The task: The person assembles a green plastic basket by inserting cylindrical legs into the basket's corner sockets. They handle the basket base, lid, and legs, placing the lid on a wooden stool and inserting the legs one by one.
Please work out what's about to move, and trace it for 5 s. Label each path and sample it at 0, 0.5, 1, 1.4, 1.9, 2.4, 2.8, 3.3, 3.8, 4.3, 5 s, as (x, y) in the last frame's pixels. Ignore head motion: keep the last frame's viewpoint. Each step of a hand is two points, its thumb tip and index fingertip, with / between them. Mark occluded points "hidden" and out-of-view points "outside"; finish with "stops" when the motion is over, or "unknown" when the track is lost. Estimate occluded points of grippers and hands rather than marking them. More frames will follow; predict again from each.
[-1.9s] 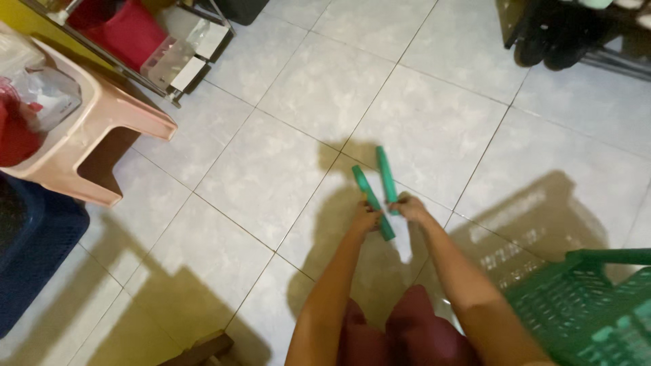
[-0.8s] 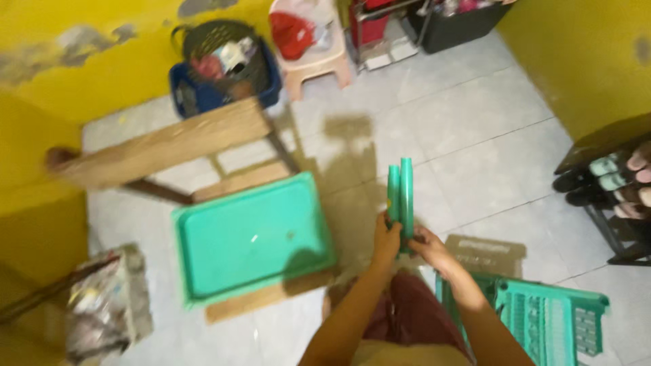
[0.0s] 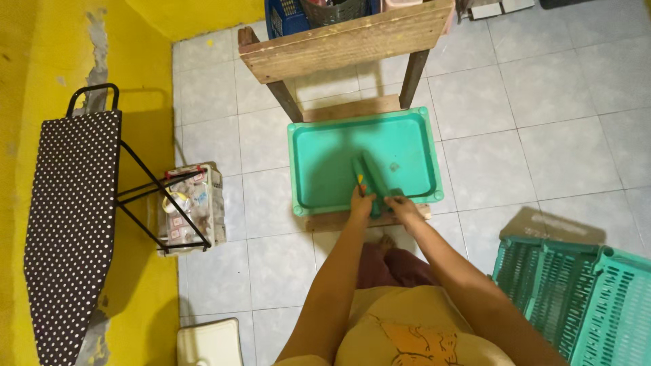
green plastic tube leg with stickers: (363, 185) (348, 162) (363, 157) (363, 157) (363, 157) (404, 162) (410, 169) stops
green plastic tube leg with stickers: (377, 180) (370, 160) (418, 164) stops
green plastic tray lid: (363, 163) (363, 163) (363, 163) (366, 159) (361, 168) (355, 171) (362, 178) (372, 175) (360, 174) stops
left hand: (375, 190)/(363, 177) (369, 181)/(352, 163) (330, 187)/(323, 172) (305, 193)/(284, 184) (362, 197)/(364, 181) (417, 206)/(420, 200) (403, 207)/(399, 195) (386, 219)/(387, 206) (364, 241)/(369, 233) (399, 278)/(401, 270) (481, 266)/(483, 260)
right hand: (384, 197)/(384, 198) (366, 183)/(382, 178) (399, 183)/(419, 176) (428, 184)/(443, 183) (426, 191)/(434, 189) (441, 186)/(431, 197) (429, 197)/(434, 194) (430, 207)/(460, 205) (393, 255)/(399, 251) (418, 277)/(424, 271) (481, 263)/(479, 258)

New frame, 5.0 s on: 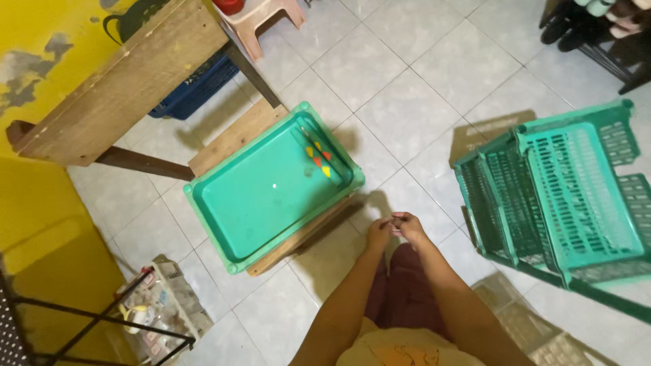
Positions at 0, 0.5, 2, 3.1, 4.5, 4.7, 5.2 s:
green plastic tube leg with stickers: hidden (338, 162) (380, 83) (286, 107) (318, 132) stops
green slotted plastic basket: (583, 193) (583, 193) (583, 193) (583, 193) (583, 193) (583, 193) (582, 176)
left hand: (391, 222)/(392, 215) (379, 165)/(375, 163) (393, 101)/(388, 98) (301, 96)/(287, 86) (582, 242)/(581, 239) (565, 231)/(577, 216) (527, 222)/(559, 211)
right hand: (391, 219)/(390, 214) (377, 165)/(374, 161) (397, 106)/(390, 100) (305, 126)/(309, 121) (596, 266)/(603, 269) (586, 253)/(599, 265) (576, 243)/(587, 257)

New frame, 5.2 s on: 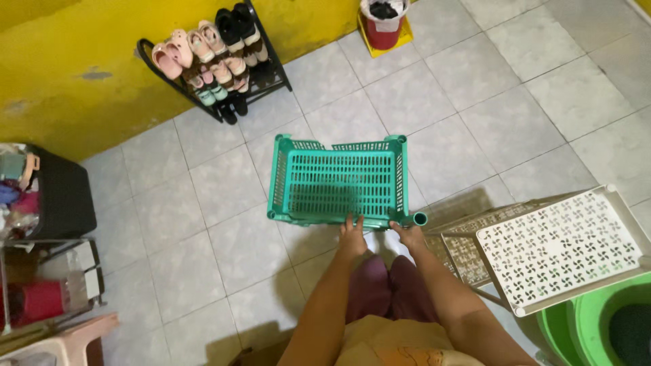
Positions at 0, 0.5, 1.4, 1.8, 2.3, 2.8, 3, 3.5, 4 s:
plain green plastic tube leg: (412, 220) (414, 219) outside outside outside outside outside outside outside
green slotted plastic basket: (340, 182) (340, 187) (356, 281) (344, 279) (338, 297) (330, 298) stops
left hand: (363, 237)/(362, 210) (368, 252)/(360, 223) outside/(411, 344) outside/(432, 343) outside/(424, 347) outside outside outside outside
right hand: (390, 216)/(407, 209) (395, 226)/(399, 232) (441, 361)/(459, 344) outside/(448, 354) outside outside outside outside outside

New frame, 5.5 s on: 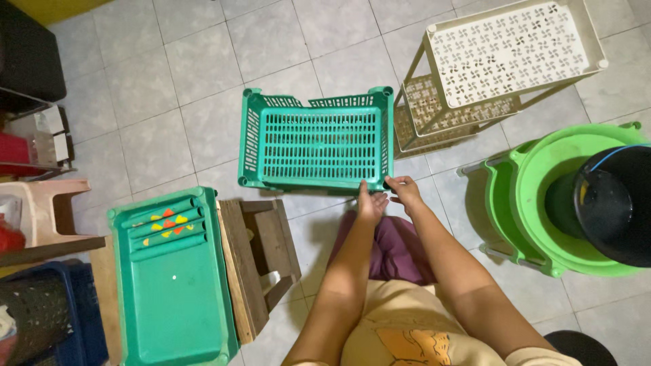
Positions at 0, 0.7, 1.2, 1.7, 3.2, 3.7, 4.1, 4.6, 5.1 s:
green slotted plastic basket: (317, 142) (325, 151) (340, 156) (337, 154) (325, 145) (318, 131) (319, 133) (328, 127) (331, 130)
left hand: (365, 177)/(373, 183) (314, 179)/(316, 186) (273, 198)/(262, 197) (267, 211)/(281, 208) (284, 201)/(277, 201) (324, 199)/(326, 197) (268, 188)/(259, 180) (298, 196)/(310, 194) (298, 192)/(312, 188)
right hand: (384, 175)/(392, 178) (392, 184)/(402, 186) (404, 178)/(415, 176) (286, 212)/(291, 201) (349, 169)/(367, 159) (336, 187)/(356, 175) (351, 188)/(360, 171) (312, 207)/(298, 185) (305, 211)/(298, 199)

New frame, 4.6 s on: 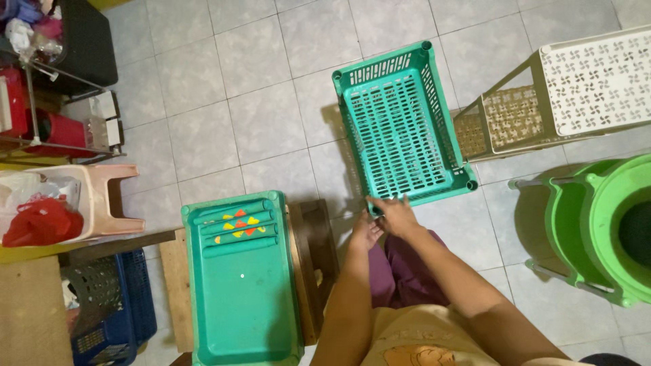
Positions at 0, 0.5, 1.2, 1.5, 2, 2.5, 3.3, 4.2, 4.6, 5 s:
green slotted plastic basket: (400, 133) (402, 137) (401, 135) (384, 134) (384, 130) (391, 124) (408, 142) stops
left hand: (364, 204)/(375, 203) (364, 200)/(379, 197) (385, 207)/(374, 209) (415, 216)/(409, 208) (390, 197)/(392, 198) (320, 173)/(308, 169) (338, 205)/(351, 210) (353, 207)/(360, 208) (349, 188)/(359, 192) (358, 197)/(353, 193)
right hand: (383, 219)/(370, 194) (374, 221)/(366, 208) (446, 186)/(459, 184) (454, 163)/(469, 156) (419, 188)/(419, 191) (432, 161)/(448, 166) (365, 197)/(364, 204) (366, 203)/(366, 206) (361, 196)/(358, 205) (474, 157)/(495, 167)

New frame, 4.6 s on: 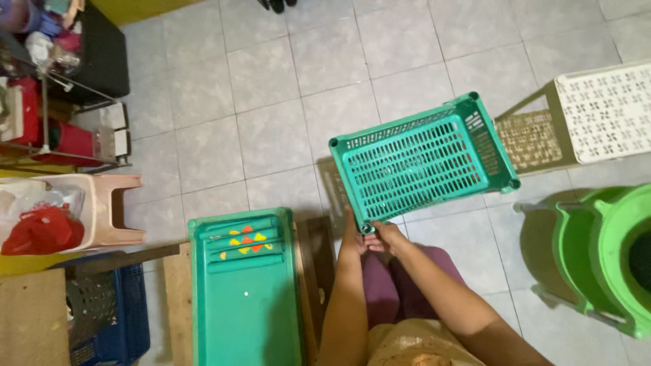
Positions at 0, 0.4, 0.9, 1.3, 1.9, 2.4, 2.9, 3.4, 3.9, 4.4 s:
green slotted plastic basket: (420, 165) (422, 163) (417, 170) (420, 173) (393, 191) (399, 193) (398, 192) (404, 179) (364, 196) (244, 270)
left hand: (362, 208)/(371, 212) (370, 217)/(365, 213) (358, 217)/(351, 216) (359, 222)/(350, 219) (388, 227)/(364, 223) (390, 232)/(367, 220) (385, 230)/(363, 219) (379, 223)/(361, 208) (338, 242)/(321, 229) (265, 338)/(259, 328)
right hand: (374, 216)/(370, 225) (489, 180)/(510, 190) (498, 190)/(507, 188) (502, 195)/(510, 191) (465, 208)/(480, 202) (478, 165)/(491, 155) (480, 168)/(492, 155) (497, 170)/(510, 160) (449, 186)/(465, 162) (287, 191)/(285, 162)

